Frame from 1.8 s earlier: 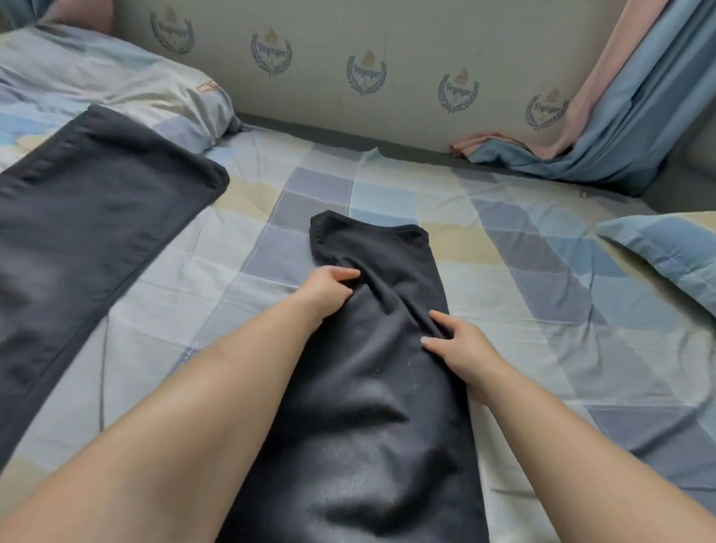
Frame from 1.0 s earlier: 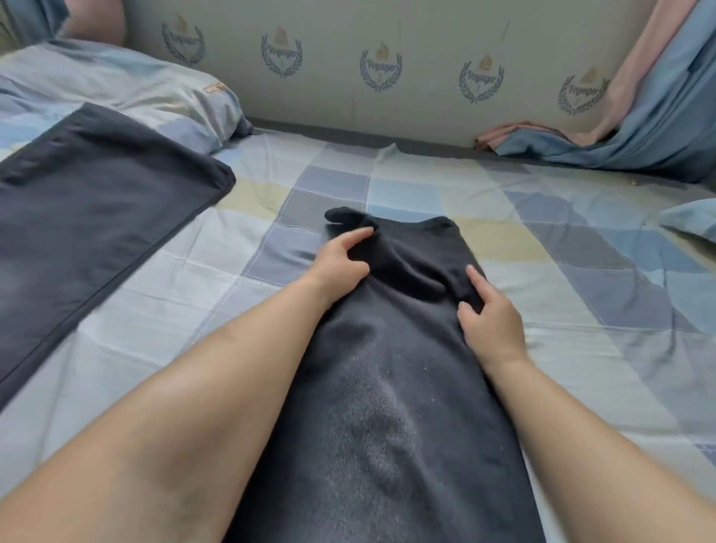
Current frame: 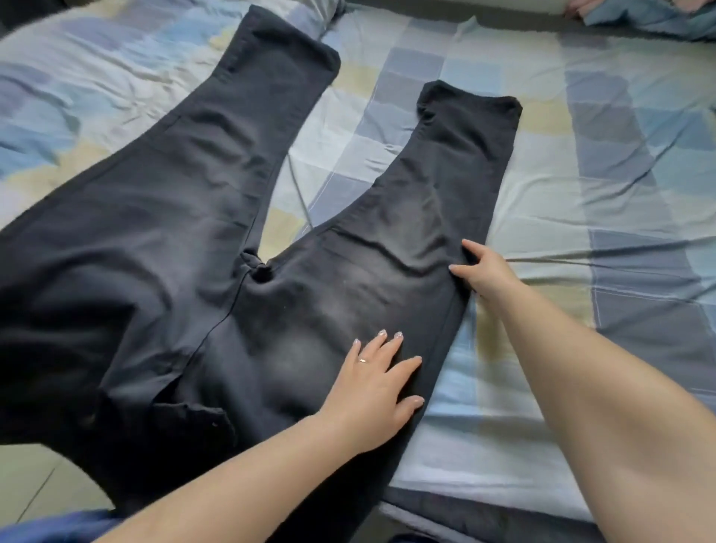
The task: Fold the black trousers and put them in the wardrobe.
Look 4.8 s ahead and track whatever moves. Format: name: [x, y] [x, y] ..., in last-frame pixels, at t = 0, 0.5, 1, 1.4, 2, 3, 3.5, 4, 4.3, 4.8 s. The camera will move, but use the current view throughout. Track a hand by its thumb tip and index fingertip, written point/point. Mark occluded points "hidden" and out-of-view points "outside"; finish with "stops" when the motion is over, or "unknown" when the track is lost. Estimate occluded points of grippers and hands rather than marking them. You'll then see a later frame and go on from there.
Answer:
black trousers: [263, 297] [246, 308] [244, 307] [222, 298] [154, 244] [201, 199] [224, 127] [231, 136] [230, 136] [229, 154]
left hand: [419, 391]/[418, 345] [359, 533]/[403, 479] [317, 491]/[336, 440] [220, 451]/[240, 374] outside [168, 185]/[179, 172] [168, 153]/[184, 136] [179, 172]/[178, 166] [178, 176]/[178, 168] [176, 165]/[178, 160]
right hand: [448, 269]/[460, 242] [445, 270]/[460, 246] [455, 250]/[467, 225] [416, 179]/[434, 151] [229, 62]/[221, 51] [289, 170]/[314, 152] [318, 56]/[333, 42] [229, 62]/[240, 41] [239, 48]/[236, 22] [237, 99]/[252, 78]

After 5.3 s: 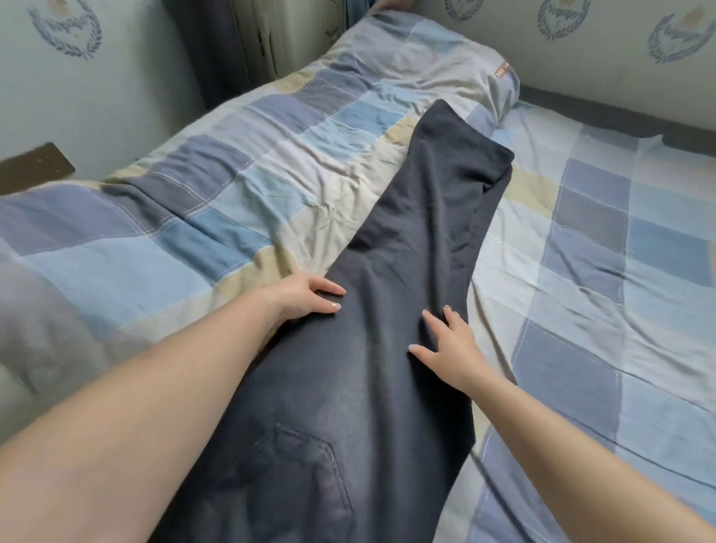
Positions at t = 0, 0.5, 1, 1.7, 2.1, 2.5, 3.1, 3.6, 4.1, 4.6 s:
black trousers: [375, 353] [317, 444] [323, 459] [281, 517] hidden hidden hidden hidden hidden hidden
left hand: [337, 308]/[346, 292] [216, 465]/[224, 401] outside/[200, 523] outside unknown
right hand: [409, 344]/[426, 308] outside outside outside unknown

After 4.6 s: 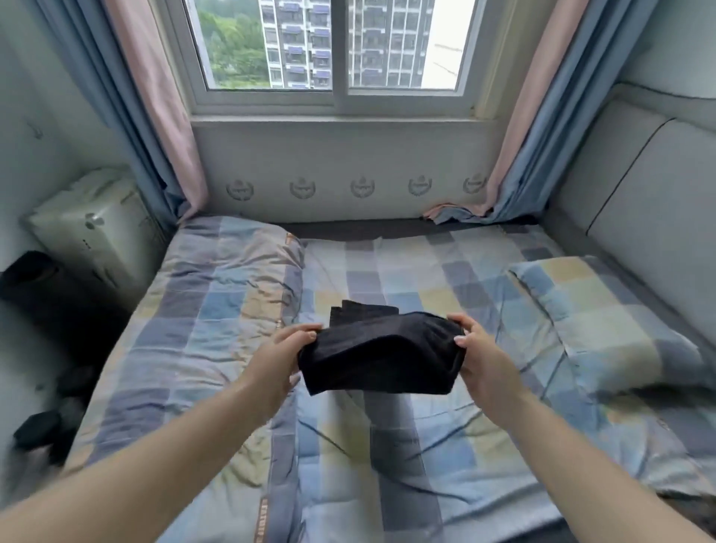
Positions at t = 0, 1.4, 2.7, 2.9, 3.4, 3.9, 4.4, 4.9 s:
black trousers: [378, 353] [383, 487] [366, 408] [366, 405] [365, 404] [368, 442] [370, 453] [370, 453]
left hand: [310, 342]/[324, 332] [348, 460]/[349, 474] [344, 361]/[338, 362] [344, 359]/[335, 354] [335, 361]/[324, 360] [338, 435]/[329, 431] [361, 447]/[356, 419] [358, 493]/[357, 458]
right hand: [454, 341]/[443, 323] [452, 462]/[443, 478] [384, 358]/[394, 348] [390, 358]/[394, 346] [386, 360]/[388, 354] [396, 441]/[402, 421] [375, 450]/[371, 423] [397, 492]/[396, 460]

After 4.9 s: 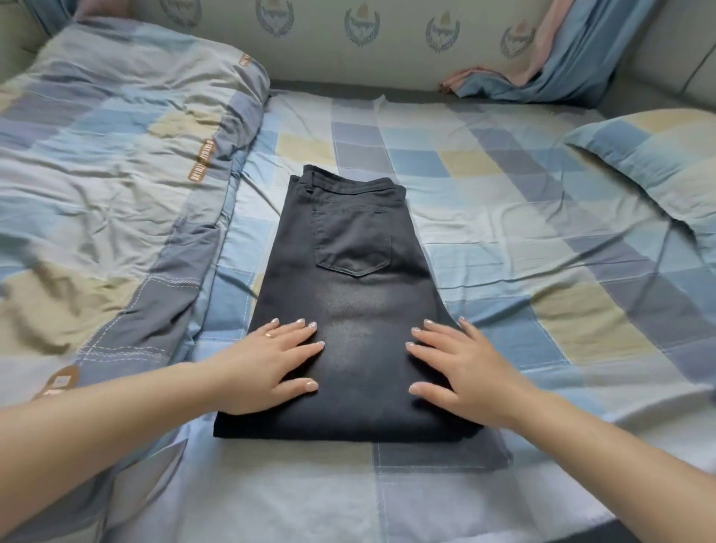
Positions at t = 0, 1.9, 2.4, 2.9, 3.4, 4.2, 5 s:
black trousers: [352, 313] [392, 325] [356, 308] [357, 310] [357, 310] [354, 302] hidden
right hand: [408, 384]/[405, 336] [369, 252]/[397, 256] [344, 240]/[358, 239] [346, 270]/[347, 240] [389, 273]/[404, 248] [406, 302]/[408, 299] unknown

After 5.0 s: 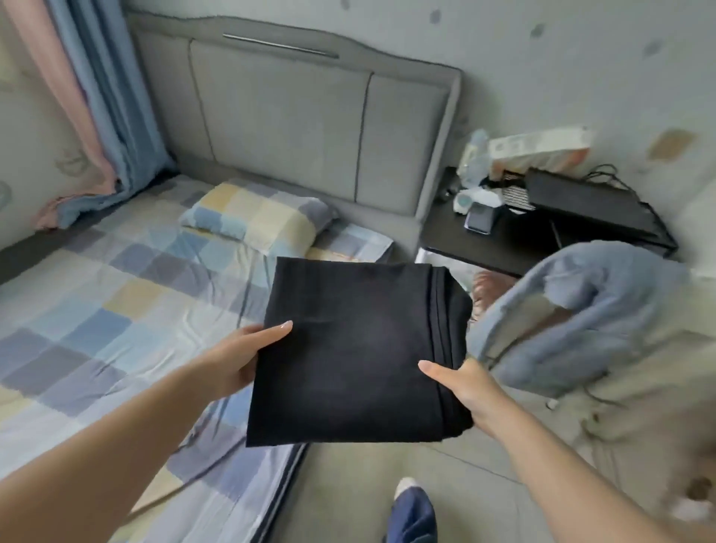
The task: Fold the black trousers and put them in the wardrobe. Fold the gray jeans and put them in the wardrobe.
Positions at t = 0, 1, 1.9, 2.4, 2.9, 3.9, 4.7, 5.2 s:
black trousers: [358, 350] outside outside outside outside outside stops
left hand: [292, 328]/[299, 337] outside outside outside outside outside outside [618, 253]/[625, 246]
right hand: [417, 363]/[421, 354] outside outside outside outside outside outside [652, 266]/[638, 255]

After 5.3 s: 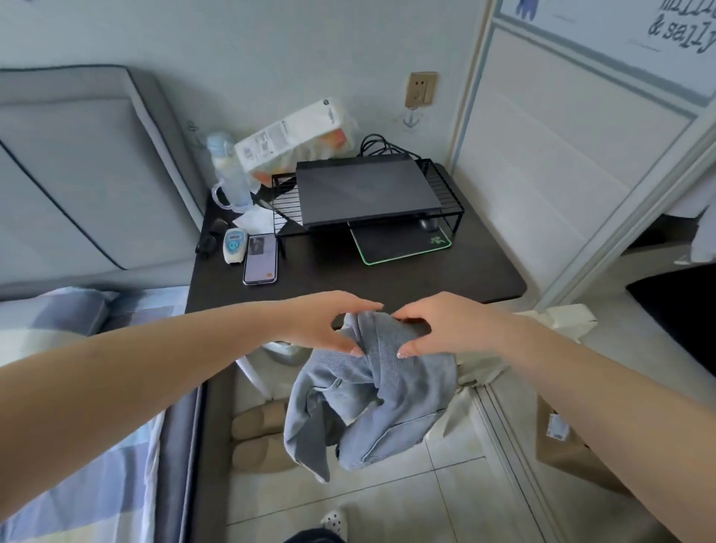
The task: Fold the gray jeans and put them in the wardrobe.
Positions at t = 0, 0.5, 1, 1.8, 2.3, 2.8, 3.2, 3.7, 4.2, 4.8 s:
gray jeans: [375, 386] [377, 392] outside hidden hidden hidden hidden hidden hidden hidden
left hand: [360, 351]/[382, 306] [371, 324]/[384, 307] [78, 335]/[93, 282] unknown
right hand: [395, 352]/[386, 318] [422, 363]/[430, 299] [368, 395]/[384, 396] unknown

